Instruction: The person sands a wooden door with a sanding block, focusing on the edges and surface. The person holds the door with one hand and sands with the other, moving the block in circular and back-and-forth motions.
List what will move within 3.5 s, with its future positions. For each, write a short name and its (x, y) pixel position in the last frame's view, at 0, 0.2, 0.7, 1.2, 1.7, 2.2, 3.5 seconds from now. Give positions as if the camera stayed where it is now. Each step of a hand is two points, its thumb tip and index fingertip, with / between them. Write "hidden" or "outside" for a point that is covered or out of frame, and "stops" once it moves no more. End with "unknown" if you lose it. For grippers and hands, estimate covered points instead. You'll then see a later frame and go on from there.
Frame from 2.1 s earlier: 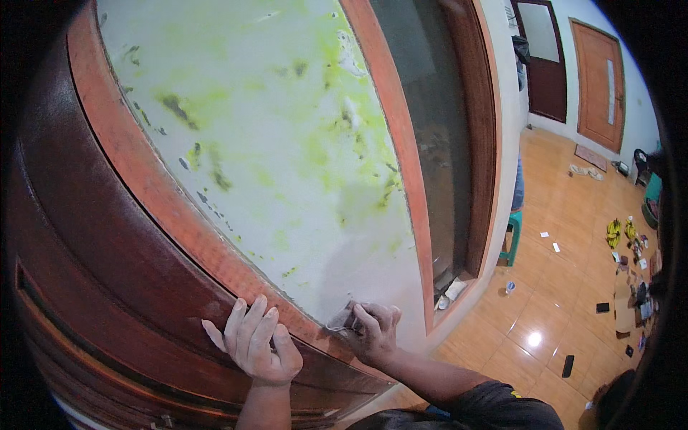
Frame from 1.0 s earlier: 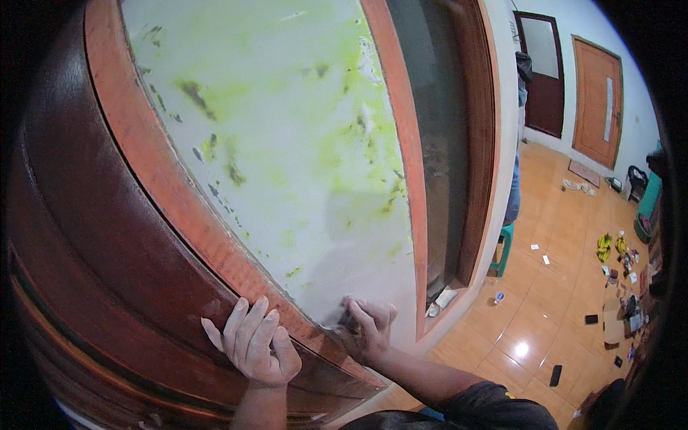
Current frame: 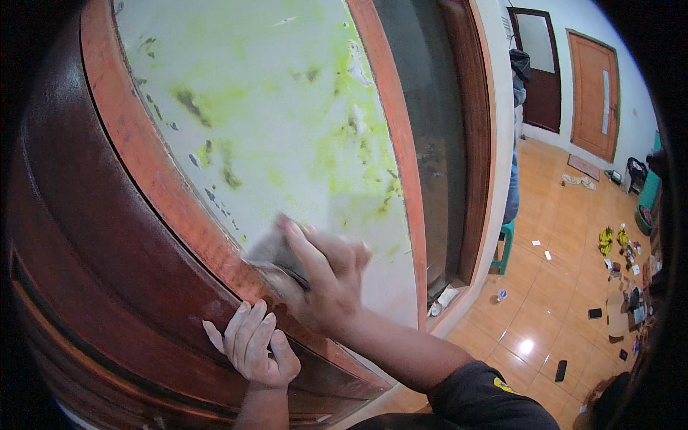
folded gray sandpaper: (275, 253) (342, 318) (330, 305) (299, 276) (268, 244) (263, 248) (283, 251)
right hand: (283, 282)/(298, 238) (328, 323)/(346, 294) (321, 316)/(339, 285) (300, 294)/(315, 258) (280, 276)/(290, 229) (279, 283)/(290, 238) (289, 279)/(299, 232)

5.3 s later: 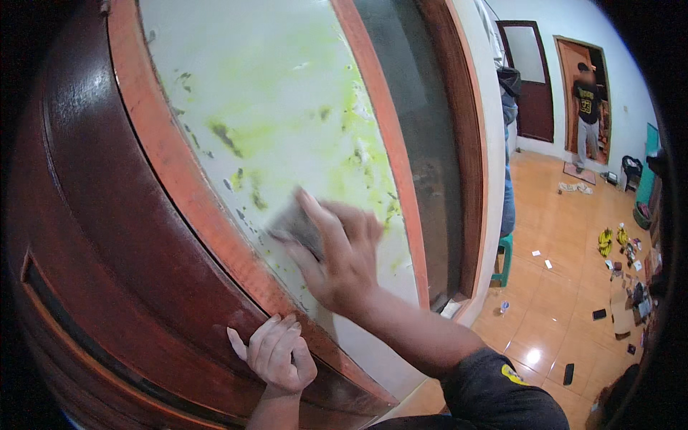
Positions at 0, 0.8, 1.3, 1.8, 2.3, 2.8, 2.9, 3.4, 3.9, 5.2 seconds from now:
folded gray sandpaper: (297, 226) (310, 235) (302, 197) (300, 192) (331, 263) (359, 306) (340, 285) (353, 320) (350, 327) (341, 323)
right hand: (302, 257)/(311, 209) (311, 260)/(323, 212) (309, 230)/(319, 179) (304, 225)/(317, 176) (322, 281)/(332, 238) (346, 318)/(360, 284) (334, 299)/(346, 262) (342, 329)/(356, 298) (338, 335)/(352, 305) (329, 335)/(344, 305)

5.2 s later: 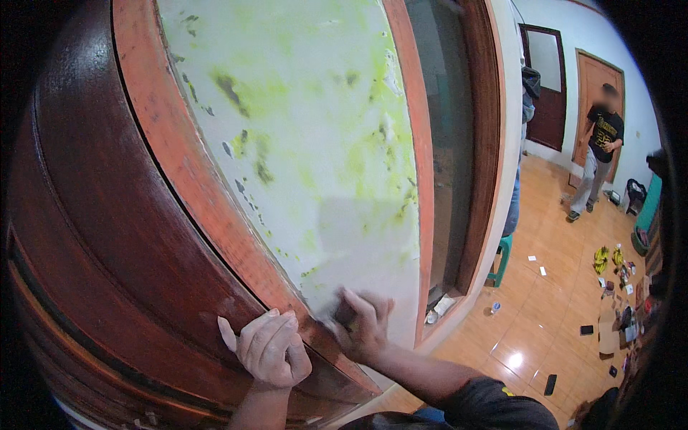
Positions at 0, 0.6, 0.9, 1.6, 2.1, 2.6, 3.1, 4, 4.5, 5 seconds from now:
folded gray sandpaper: (337, 309) (336, 308) (325, 276) (347, 300) (277, 185) (327, 272) (335, 274) (332, 277) (323, 282) (288, 208)
left hand: (287, 330)/(293, 323) (287, 331)/(291, 322) (285, 327)/(291, 320) (281, 313)/(285, 303) (286, 313)/(291, 305) (288, 312)/(291, 304) (293, 314)/(290, 304) (360, 299)/(312, 288) (345, 278)/(305, 292) (316, 231)/(272, 217)
right hand: (322, 320)/(342, 289) (324, 320)/(343, 287) (319, 298)/(338, 259) (335, 311)/(352, 282) (291, 223)/(299, 164) (326, 290)/(331, 249) (336, 292)/(344, 257) (379, 309)/(359, 268) (416, 276)/(399, 236) (426, 238)/(425, 213)

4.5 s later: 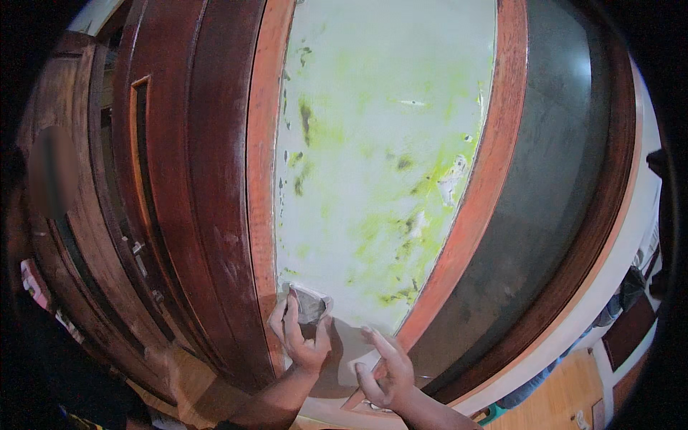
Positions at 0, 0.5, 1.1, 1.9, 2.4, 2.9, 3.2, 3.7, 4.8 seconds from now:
folded gray sandpaper: (308, 304) (319, 239) (326, 248) (324, 331) (324, 330) (325, 334) (327, 239) (351, 247) (337, 236)
left hand: (326, 317)/(289, 297) (327, 270)/(299, 236) (327, 276)/(306, 245) (337, 338)/(327, 323) (337, 340)/(326, 326) (335, 340)/(326, 325) (328, 276)/(314, 248) (336, 289)/(335, 270) (337, 280)/(326, 252)
right hand: (361, 365)/(373, 329) (398, 351)/(411, 333) (386, 340)/(388, 332) (384, 344)/(385, 336) (381, 344)/(384, 336) (382, 343)/(383, 335) (381, 342)/(382, 335) (386, 341)/(387, 334) (369, 347)/(374, 337)

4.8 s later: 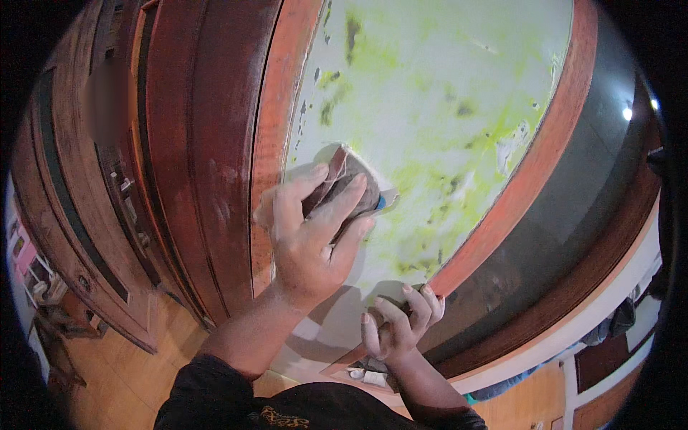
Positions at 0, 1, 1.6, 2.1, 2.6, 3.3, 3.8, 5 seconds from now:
folded gray sandpaper: (353, 183) (352, 188) (332, 229) (346, 180) (350, 175) (335, 245) (335, 216) (325, 284)
left hand: (344, 233)/(337, 199) (349, 241)/(341, 213) (342, 265)/(332, 242) (351, 228)/(340, 199) (351, 228)/(343, 199) (343, 268)/(336, 247) (348, 246)/(333, 221) (336, 295)/(334, 280)
right hand: (366, 315)/(373, 305) (366, 328)/(374, 318) (363, 329)/(369, 321) (368, 328)/(372, 322) (368, 327)/(371, 322) (370, 329)/(373, 324) stops

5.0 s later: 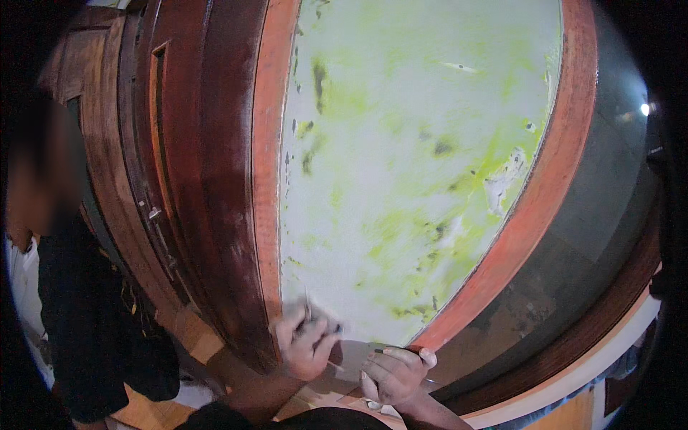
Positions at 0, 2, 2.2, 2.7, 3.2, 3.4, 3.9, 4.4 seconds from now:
folded gray sandpaper: (319, 321) (314, 239) (307, 321) (317, 311) (327, 293) (317, 321) (318, 322) (320, 315)
left hand: (331, 332)/(327, 319) (320, 290)/(303, 267) (318, 328)/(308, 314) (330, 324)/(318, 311) (335, 319)/(320, 303) (336, 335)/(320, 321) (336, 335)/(319, 322) (339, 327)/(325, 310)

